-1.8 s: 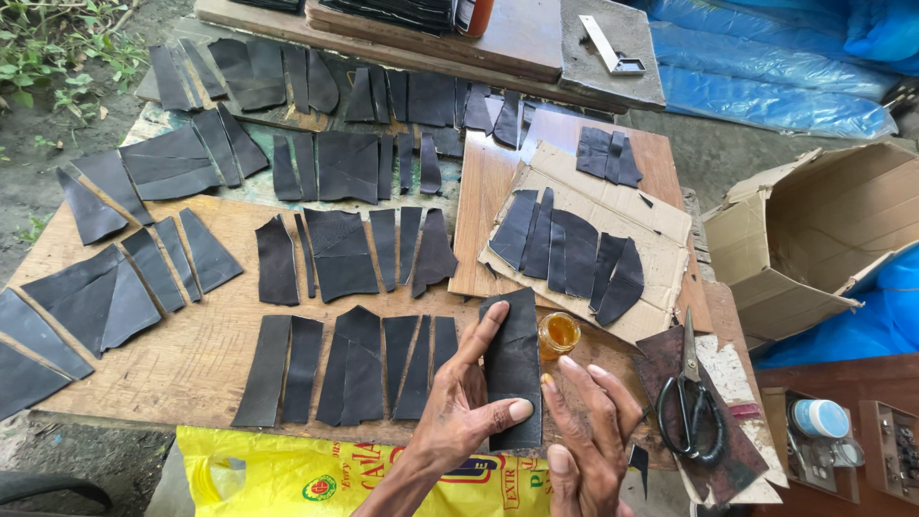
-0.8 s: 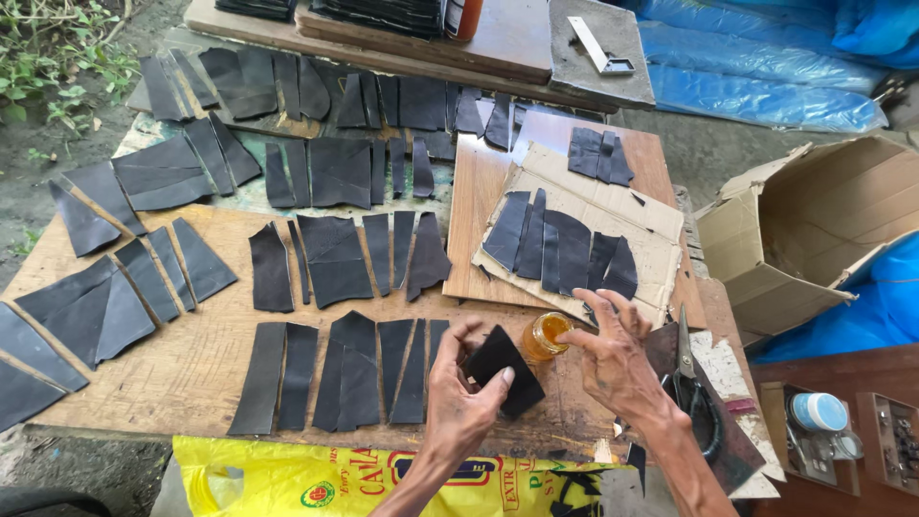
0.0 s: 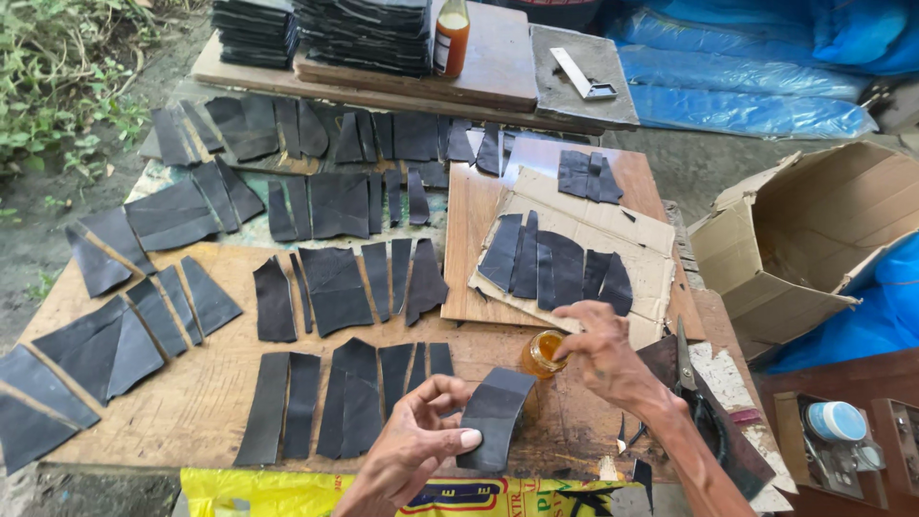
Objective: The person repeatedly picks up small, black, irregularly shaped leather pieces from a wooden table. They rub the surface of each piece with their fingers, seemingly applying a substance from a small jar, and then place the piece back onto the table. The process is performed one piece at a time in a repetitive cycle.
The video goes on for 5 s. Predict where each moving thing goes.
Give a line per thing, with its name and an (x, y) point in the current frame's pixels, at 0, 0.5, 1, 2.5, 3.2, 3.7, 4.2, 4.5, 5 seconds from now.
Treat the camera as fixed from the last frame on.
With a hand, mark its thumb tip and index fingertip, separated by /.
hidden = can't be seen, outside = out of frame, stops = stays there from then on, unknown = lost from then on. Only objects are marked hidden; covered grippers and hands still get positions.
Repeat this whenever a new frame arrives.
narrow black leather strip: (495, 418) (512, 408) (506, 417) (502, 398) (496, 372) (485, 364) (489, 370) (487, 370) (508, 396)
left hand: (472, 441)/(465, 397) (509, 439)/(509, 389) (512, 445)/(511, 379) (508, 428)/(506, 361) (515, 414)/(494, 333) (508, 402)/(481, 325) (503, 410)/(489, 333) (496, 407)/(484, 333) (499, 443)/(511, 356)
right hand: (583, 355)/(558, 362) (548, 394)/(580, 344) (543, 406)/(553, 358) (568, 378)/(552, 364) (543, 417)/(535, 369) (528, 448)/(525, 405) (526, 445)/(524, 403) (530, 463)/(524, 417) (548, 399)/(539, 338)

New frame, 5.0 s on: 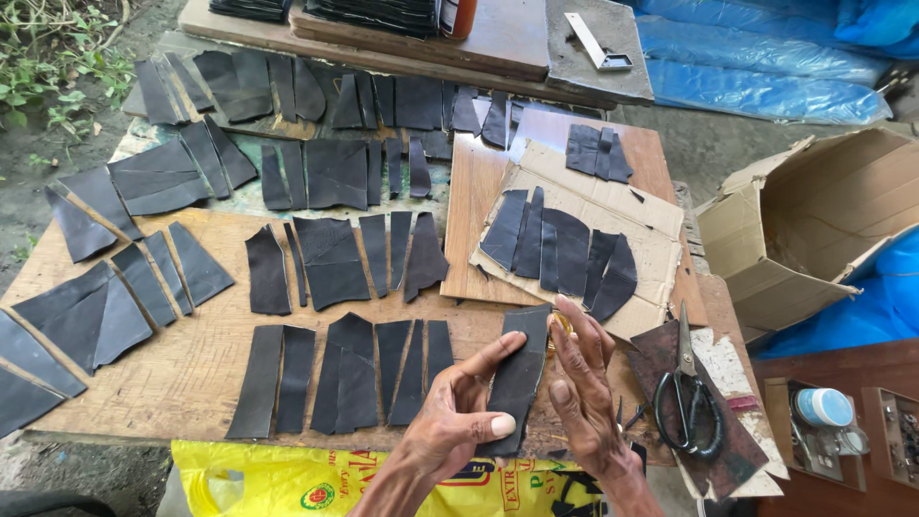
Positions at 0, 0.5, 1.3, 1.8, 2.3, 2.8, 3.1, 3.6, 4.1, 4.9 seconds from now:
narrow black leather strip: (517, 379) (516, 375) (516, 376) (528, 395) (530, 347) (532, 343) (526, 325) (558, 210) (548, 149) (543, 147)
left hand: (508, 428)/(520, 339) (511, 425)/(521, 336) (513, 429)/(523, 337) (520, 450)/(537, 357) (532, 400)/(529, 322) (502, 380)/(475, 340) (508, 361)/(477, 332) (540, 236)/(513, 220) (548, 165)/(521, 161) (537, 169)/(517, 168)
right hand: (558, 384)/(551, 321) (586, 419)/(566, 385) (582, 417)/(553, 372) (599, 390)/(579, 334) (537, 409)/(579, 348) (590, 300)/(595, 256) (609, 283)/(580, 258) (617, 199)/(609, 190) (602, 160)/(635, 141) (568, 168)/(587, 121)

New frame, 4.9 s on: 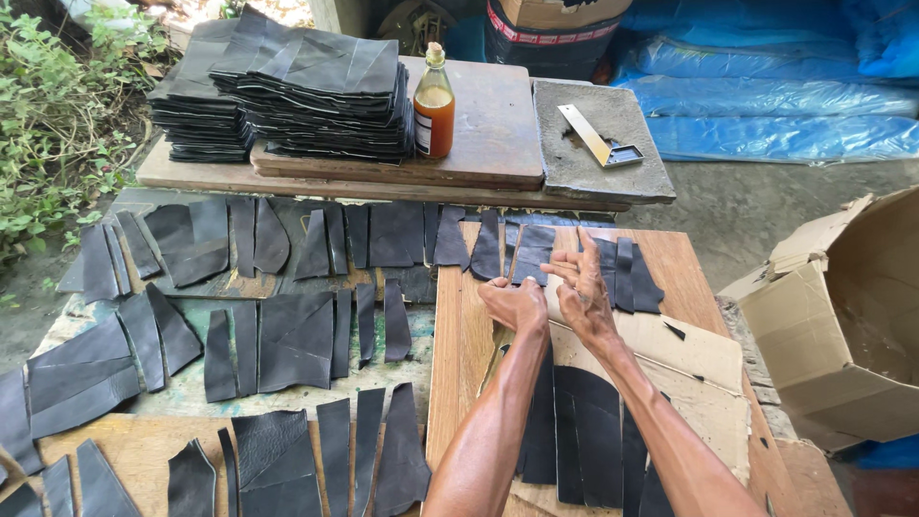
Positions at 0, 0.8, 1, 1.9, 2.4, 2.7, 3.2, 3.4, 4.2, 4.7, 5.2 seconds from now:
wider black leather rectangle: (603, 263) (603, 263) (603, 263) (504, 336) outside outside outside outside outside outside outside
left hand: (529, 282)/(503, 283) (498, 272)/(499, 274) (590, 274)/(577, 276) (493, 363)/(486, 305) outside outside outside outside outside outside outside
right hand: (568, 290)/(584, 228) (644, 273)/(662, 225) (636, 298)/(660, 247) (647, 336)/(663, 282) outside outside outside outside outside outside outside

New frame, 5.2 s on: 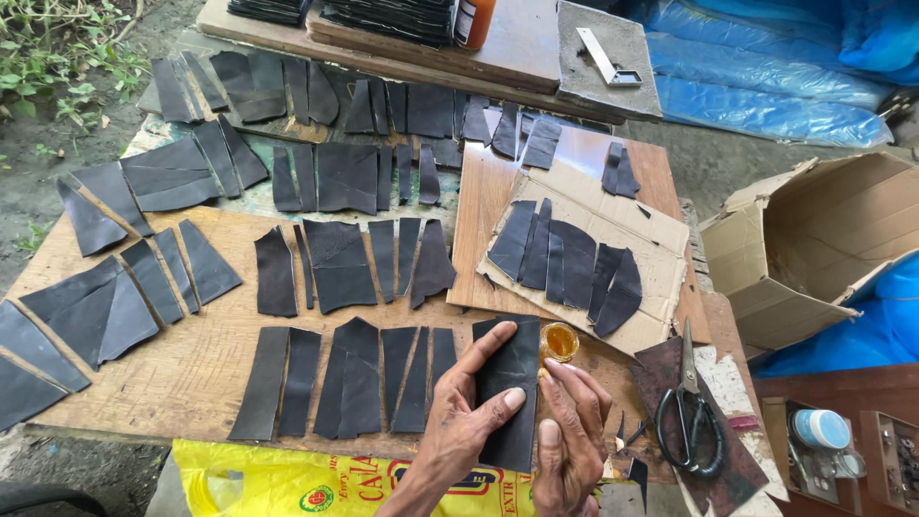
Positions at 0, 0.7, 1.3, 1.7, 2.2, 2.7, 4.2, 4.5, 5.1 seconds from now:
wider black leather rectangle: (507, 392) (507, 385) (503, 367) (499, 362) (496, 356) (501, 360) (517, 382) (482, 375) (482, 359)
left hand: (525, 395)/(512, 329) (527, 387)/(512, 322) (523, 378)/(499, 303) (522, 376)/(497, 300) (518, 369)/(491, 295) (524, 374)/(501, 299) (535, 401)/(523, 320) (497, 368)/(477, 322) (482, 371)/(471, 348)
right hand: (552, 420)/(545, 372) (551, 433)/(546, 378) (575, 443)/(566, 385) (603, 451)/(543, 391) (596, 465)/(538, 409) (597, 451)/(542, 397) (569, 411)/(567, 357) (594, 396)/(574, 359) (593, 404)/(575, 370)

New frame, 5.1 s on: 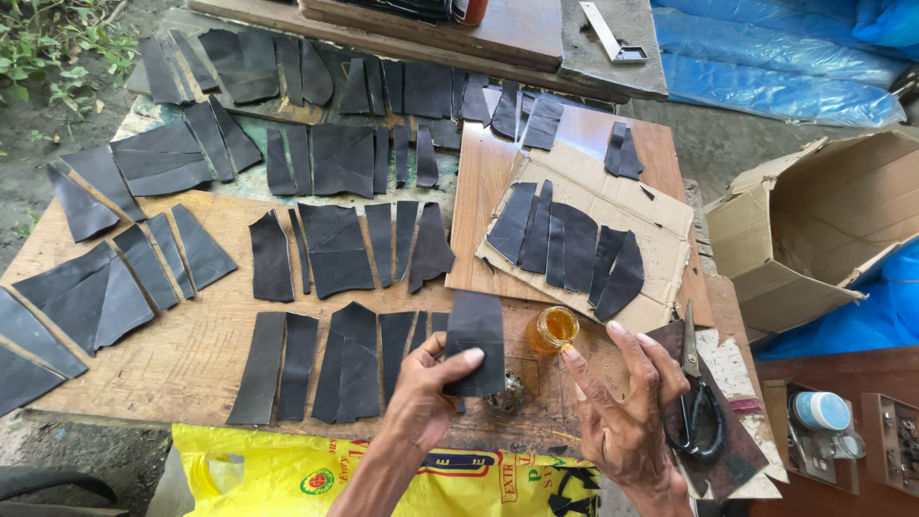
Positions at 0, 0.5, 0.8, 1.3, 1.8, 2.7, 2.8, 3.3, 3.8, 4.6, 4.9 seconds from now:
wider black leather rectangle: (475, 345) (514, 384) (534, 404) (538, 409) (530, 401) (529, 385) (530, 386) (530, 389) (527, 389) (523, 385) (519, 381)
left hand: (475, 357)/(464, 334) (513, 408)/(515, 366) (531, 429)/(544, 369) (537, 435)/(551, 375) (530, 428)/(541, 364) (540, 417)/(542, 350) (540, 416)/(542, 350) (541, 418)/(544, 352) (540, 416)/(541, 346) (531, 408)/(532, 341) (521, 404)/(524, 339)
right hand: (587, 389)/(568, 355) (592, 395)/(585, 368) (600, 416)/(597, 384) (606, 416)/(602, 376) (615, 416)/(611, 371) (583, 423)/(574, 385) (584, 422)/(577, 382) (586, 414)/(580, 365) (579, 417)/(575, 351) (575, 425)/(569, 352) (586, 419)/(554, 379)

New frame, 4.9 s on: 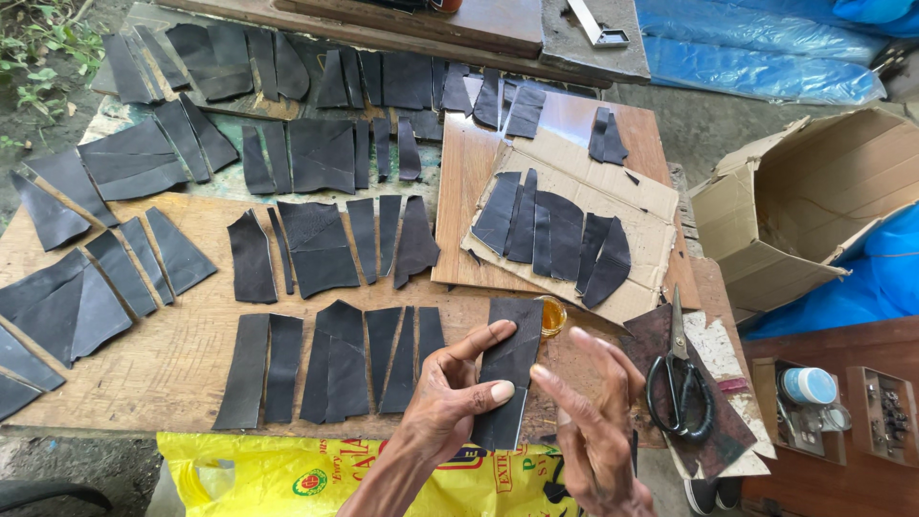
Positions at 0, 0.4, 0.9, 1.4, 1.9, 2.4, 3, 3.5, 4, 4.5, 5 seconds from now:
wider black leather rectangle: (505, 373) (508, 386) (510, 375) (515, 384) (516, 392) (517, 397) (521, 397) (516, 410) (513, 389) (496, 361) (495, 362)
left hand: (507, 396)/(510, 330) (501, 404)/(512, 339) (513, 401)/(519, 331) (516, 413)/(525, 340) (514, 420)/(528, 352) (515, 426)/(532, 359) (515, 425)/(534, 359) (505, 441)/(534, 381) (501, 412)/(519, 348) (499, 384)/(496, 322) (500, 395)/(499, 322)
right hand: (573, 408)/(539, 370) (566, 393)/(571, 318) (596, 421)/(549, 359) (615, 406)/(558, 351) (629, 399)/(570, 345) (632, 397)/(576, 348) (639, 397)/(582, 352) (626, 406)/(580, 359) (578, 392)/(570, 321) (591, 375)/(562, 353) (577, 336)/(555, 327)

